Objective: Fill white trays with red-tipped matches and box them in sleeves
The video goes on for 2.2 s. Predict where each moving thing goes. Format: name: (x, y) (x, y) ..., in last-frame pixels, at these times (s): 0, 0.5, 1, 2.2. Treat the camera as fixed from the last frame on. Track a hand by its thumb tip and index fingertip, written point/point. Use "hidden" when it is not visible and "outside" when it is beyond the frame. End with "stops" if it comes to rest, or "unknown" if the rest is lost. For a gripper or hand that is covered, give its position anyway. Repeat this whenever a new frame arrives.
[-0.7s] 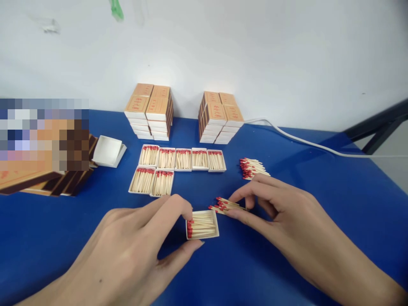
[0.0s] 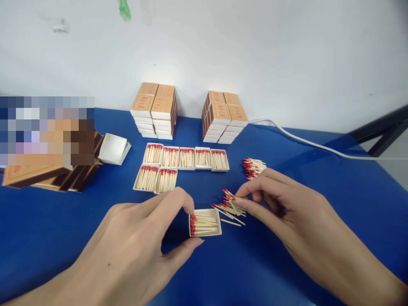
white match tray: (205, 223) (210, 233) stops
small bunch of red-tipped matches: (233, 201) (213, 226) (213, 223) (211, 224)
left hand: (190, 217)/(189, 217) (194, 230)/(196, 225) (194, 230)/(196, 227) (203, 229)/(198, 220)
right hand: (232, 196)/(237, 206) (215, 224)/(213, 234) (219, 218)/(217, 227) (221, 215)/(220, 223)

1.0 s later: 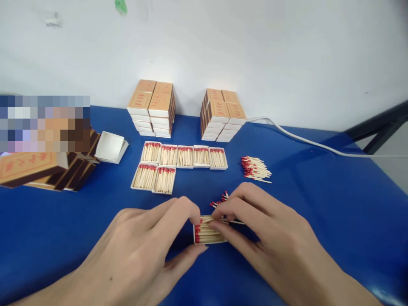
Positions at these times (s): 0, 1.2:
left hand: (193, 228)/(195, 225) (202, 226)/(197, 218)

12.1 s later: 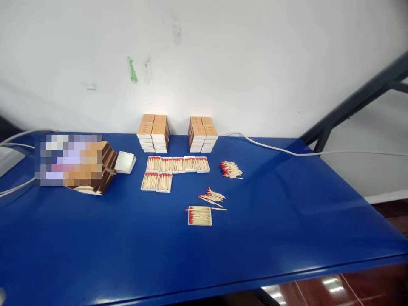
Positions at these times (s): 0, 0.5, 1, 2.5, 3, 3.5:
white match tray: (200, 216) (200, 216) (200, 216) (198, 203) (195, 210) (195, 207)

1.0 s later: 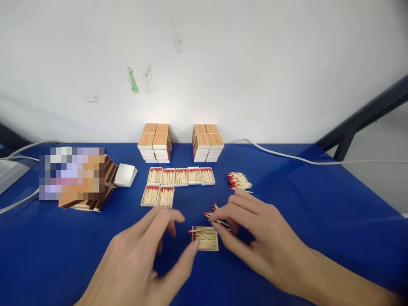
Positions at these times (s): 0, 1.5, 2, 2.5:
white match tray: (205, 239) (203, 221) (200, 230) (199, 228)
left hand: (188, 229)/(185, 220) (185, 202)/(189, 196) (186, 217)/(189, 221) (184, 214)/(189, 218)
right hand: (222, 221)/(216, 227) (201, 223)/(203, 211) (195, 232)/(199, 218) (212, 225)/(207, 208)

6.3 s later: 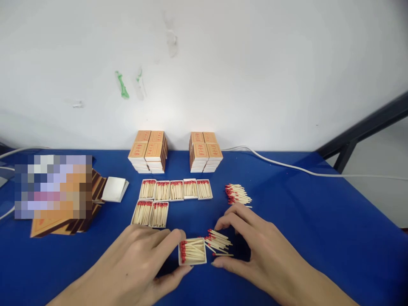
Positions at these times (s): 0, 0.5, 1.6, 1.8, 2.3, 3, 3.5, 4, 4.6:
bunch of red-tipped matches: (219, 241) (215, 231) (192, 245) (190, 245) (191, 245) (193, 248) (192, 247) (190, 246) hidden
right hand: (215, 255)/(217, 232) (220, 228)/(218, 233) (203, 246)/(201, 256) (193, 255)/(198, 256) (197, 253)/(198, 259) (204, 257)/(201, 258) (199, 264)/(201, 257) (196, 251)/(199, 255) (203, 242)/(204, 247)

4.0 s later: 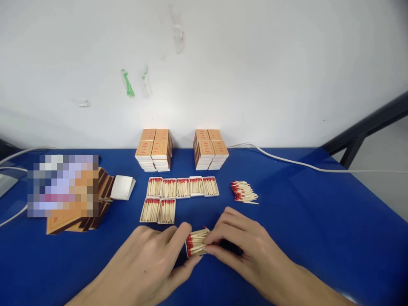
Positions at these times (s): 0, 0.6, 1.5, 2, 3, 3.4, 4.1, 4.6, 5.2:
few red-tipped matches: hidden hidden (224, 217) (190, 246) hidden hidden hidden hidden hidden
pair of red-tipped matches: hidden hidden hidden hidden hidden (194, 228) (193, 231) (211, 228) (217, 217)
left hand: (194, 249)/(190, 240) (193, 249)/(190, 238) (182, 258)/(188, 237) (180, 253)/(182, 247) (190, 245)/(184, 257) (182, 238)/(187, 242) (188, 249)/(188, 239) (194, 245)/(184, 251) (188, 244)/(184, 244)
right hand: (205, 246)/(208, 250) (212, 238)/(213, 242) (232, 218)/(233, 221) (194, 242)/(200, 249) (213, 229)/(210, 237) (214, 231)/(207, 235) (199, 224)/(199, 229) (214, 229)/(216, 227) (221, 214)/(223, 220)

